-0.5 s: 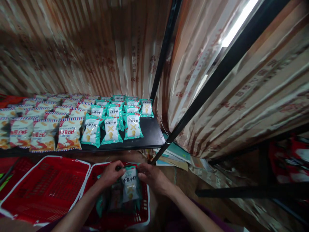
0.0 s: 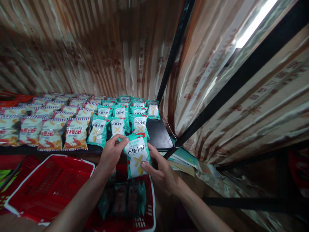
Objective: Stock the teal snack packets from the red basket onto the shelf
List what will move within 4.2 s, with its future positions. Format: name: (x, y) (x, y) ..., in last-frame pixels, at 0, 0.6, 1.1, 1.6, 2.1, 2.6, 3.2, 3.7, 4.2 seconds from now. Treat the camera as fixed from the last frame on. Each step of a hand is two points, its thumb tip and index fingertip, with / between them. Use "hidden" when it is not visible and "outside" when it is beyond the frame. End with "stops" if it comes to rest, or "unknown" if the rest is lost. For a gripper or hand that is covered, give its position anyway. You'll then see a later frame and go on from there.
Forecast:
teal snack packet: (137, 157) (134, 148) (141, 142) (143, 142) (140, 140) (137, 139) (137, 140) (137, 140) (143, 137)
left hand: (130, 138)/(126, 141) (125, 129)/(123, 134) (138, 134)/(136, 133) (142, 140)/(139, 134) (139, 136)/(136, 132) (133, 132)/(131, 131) (134, 131)/(131, 131) (135, 130)/(130, 131) (130, 131)/(122, 126)
right hand: (142, 162)/(141, 142) (138, 157)/(137, 142) (146, 151)/(145, 139) (146, 149)/(146, 139) (148, 152)/(148, 140) (146, 151)/(145, 143) (146, 151)/(146, 148) (146, 151)/(146, 150) (154, 153)/(153, 152)

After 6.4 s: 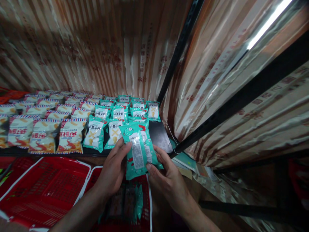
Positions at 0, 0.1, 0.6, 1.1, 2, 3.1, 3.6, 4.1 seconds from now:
teal snack packet: (139, 150) (141, 147) (142, 146) (146, 146) (151, 145) (163, 139) stops
left hand: (132, 142)/(132, 136) (135, 145)/(132, 135) (141, 150)/(135, 136) (143, 148)/(135, 134) (148, 145)/(144, 139) (153, 151)/(157, 143) (157, 154)/(158, 145) (164, 161)/(161, 147)
right hand: (147, 162)/(148, 146) (149, 161)/(149, 146) (149, 161)/(151, 145) (152, 163)/(154, 145) (157, 163)/(158, 145) (161, 151)/(164, 139) (166, 146)/(168, 140) (167, 147)/(169, 142)

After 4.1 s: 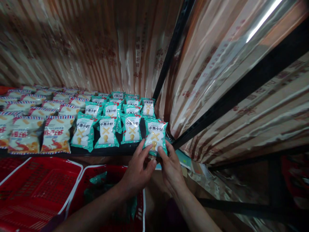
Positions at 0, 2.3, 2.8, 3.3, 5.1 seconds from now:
teal snack packet: (155, 136) (150, 116) stops
right hand: (160, 145)/(162, 140) (151, 124)/(156, 117) unknown

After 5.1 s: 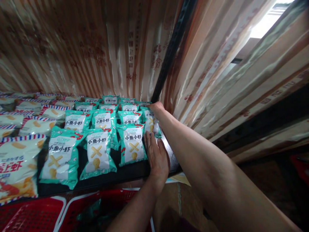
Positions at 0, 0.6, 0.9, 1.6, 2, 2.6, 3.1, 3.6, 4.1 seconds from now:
left hand: (157, 141)/(152, 134) (157, 137)/(151, 131) (158, 138)/(152, 129) (157, 139)/(151, 130) (159, 140)/(152, 130) (158, 138)/(151, 127) stops

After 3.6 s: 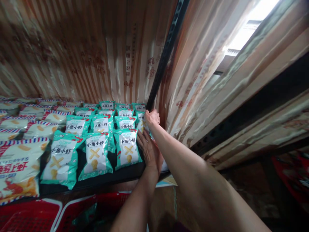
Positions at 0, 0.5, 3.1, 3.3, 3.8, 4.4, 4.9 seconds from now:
teal snack packet: (85, 216) (85, 216) hidden outside outside outside outside
right hand: (148, 111)/(152, 111) (147, 116)/(150, 114) (126, 221)/(121, 219) (128, 228)/(122, 223) outside/(138, 218) outside/(136, 215) outside/(134, 210)

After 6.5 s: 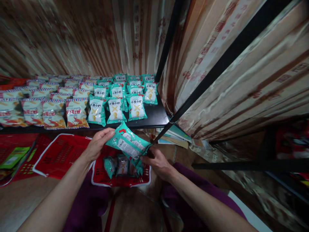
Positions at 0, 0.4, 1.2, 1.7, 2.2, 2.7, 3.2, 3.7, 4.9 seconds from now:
teal snack packet: (128, 142) (126, 146) (125, 150) (127, 150) (128, 147) (128, 147) (123, 150) (127, 154) (127, 149)
left hand: (116, 132)/(117, 133) (117, 135)/(116, 137) (115, 138)/(112, 140) (116, 137)/(114, 139) (118, 136)/(115, 139) (119, 136)/(116, 139) (117, 140)/(112, 142) (117, 141)/(115, 144) (117, 134)/(118, 136)
right hand: (139, 158)/(140, 154) (138, 156)/(138, 153) (141, 150)/(145, 154) (143, 149)/(145, 151) (143, 147)/(146, 149) (141, 148)/(143, 146) (139, 158)/(132, 146) (134, 168)/(131, 146) (137, 155)/(133, 149)

